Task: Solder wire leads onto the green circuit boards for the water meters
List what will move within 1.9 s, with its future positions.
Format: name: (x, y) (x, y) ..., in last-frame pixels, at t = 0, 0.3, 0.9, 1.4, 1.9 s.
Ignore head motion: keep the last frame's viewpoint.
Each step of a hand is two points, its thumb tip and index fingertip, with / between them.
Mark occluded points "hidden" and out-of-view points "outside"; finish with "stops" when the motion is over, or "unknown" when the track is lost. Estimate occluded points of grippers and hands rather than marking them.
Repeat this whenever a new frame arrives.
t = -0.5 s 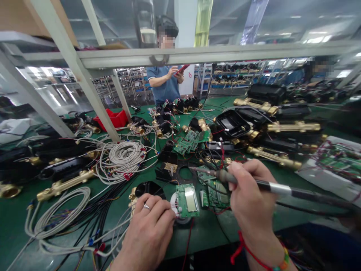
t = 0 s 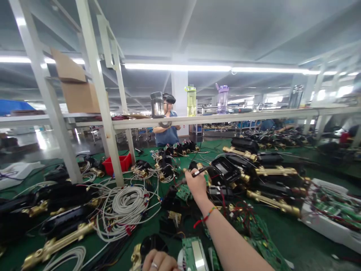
soldering iron: (192, 176) (188, 181) (176, 198) stops
green circuit board with LCD: (195, 254) (195, 254) (197, 260) (197, 258) (192, 240)

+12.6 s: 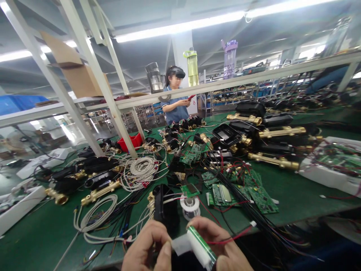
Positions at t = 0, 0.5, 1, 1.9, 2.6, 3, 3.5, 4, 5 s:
green circuit board with LCD: (190, 190) (190, 190) (190, 190) (189, 248) outside outside outside (180, 270) (153, 258)
black and brass water meter: (164, 207) (164, 207) (164, 207) (153, 218) (132, 238) (130, 240) (133, 237) (134, 233) (130, 222)
green battery with red lead: (201, 248) (202, 218) (211, 172) (179, 195) (140, 211) (139, 213) (141, 210) (140, 210) (124, 208)
right hand: outside/(186, 231) (215, 219)/(197, 207) (218, 168)/(211, 170) (187, 188)/(175, 191) (129, 226)/(144, 212) (131, 227)/(144, 212) (137, 222)/(147, 211) (138, 219)/(149, 210) (180, 242)/(183, 261)

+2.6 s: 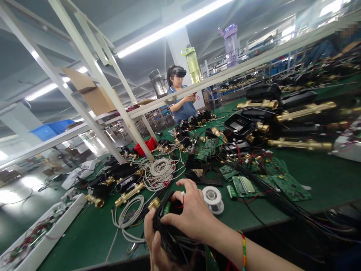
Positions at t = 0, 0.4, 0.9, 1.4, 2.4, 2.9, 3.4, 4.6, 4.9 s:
green circuit board with LCD: (210, 258) (209, 260) (213, 258) (213, 255) (187, 246) (186, 231) (199, 196) (190, 192) (192, 194)
black and brass water meter: (166, 230) (165, 231) (167, 228) (167, 226) (161, 218) (168, 215) (176, 215) (168, 210) (168, 210)
green battery with red lead: (168, 208) (167, 209) (168, 207) (167, 207) (153, 206) (159, 203) hidden hidden hidden
left hand: (188, 237)/(155, 230) (186, 239)/(154, 235) (189, 234)/(161, 229) (192, 233)/(168, 227) (173, 219)/(141, 206) (172, 209)/(155, 194) (170, 199)/(168, 184) (176, 179)/(181, 184) (176, 178)/(180, 181)
right hand: (161, 221)/(171, 208) (163, 222)/(171, 209) (167, 218)/(174, 207) (167, 214)/(175, 207) (208, 234)/(214, 251) unknown

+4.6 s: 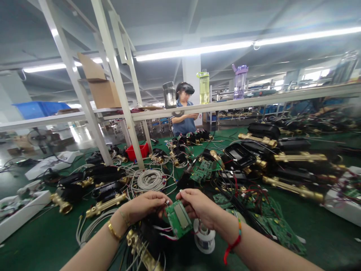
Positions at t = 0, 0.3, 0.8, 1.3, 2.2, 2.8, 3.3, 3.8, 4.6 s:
green circuit board with LCD: (179, 218) (182, 221) (188, 222) (188, 222) (189, 224) (188, 224) (185, 220) hidden hidden
black and brass water meter: (150, 241) (150, 241) (150, 241) (150, 241) (150, 241) (150, 241) (157, 239) (154, 239) (139, 251)
left hand: (169, 201)/(171, 206) (168, 199)/(171, 202) (175, 198)/(171, 204) (172, 201)/(171, 207) (176, 204)/(169, 209) (174, 201)/(172, 208) (151, 206)/(152, 201) outside (85, 251)/(92, 235)
right hand: (178, 192)/(177, 199) (172, 195)/(171, 202) (170, 199)/(175, 207) (171, 204)/(175, 209) (172, 207)/(181, 210) (172, 198)/(180, 209) (184, 191)/(183, 209) (167, 230)/(167, 227) (133, 229)/(137, 237)

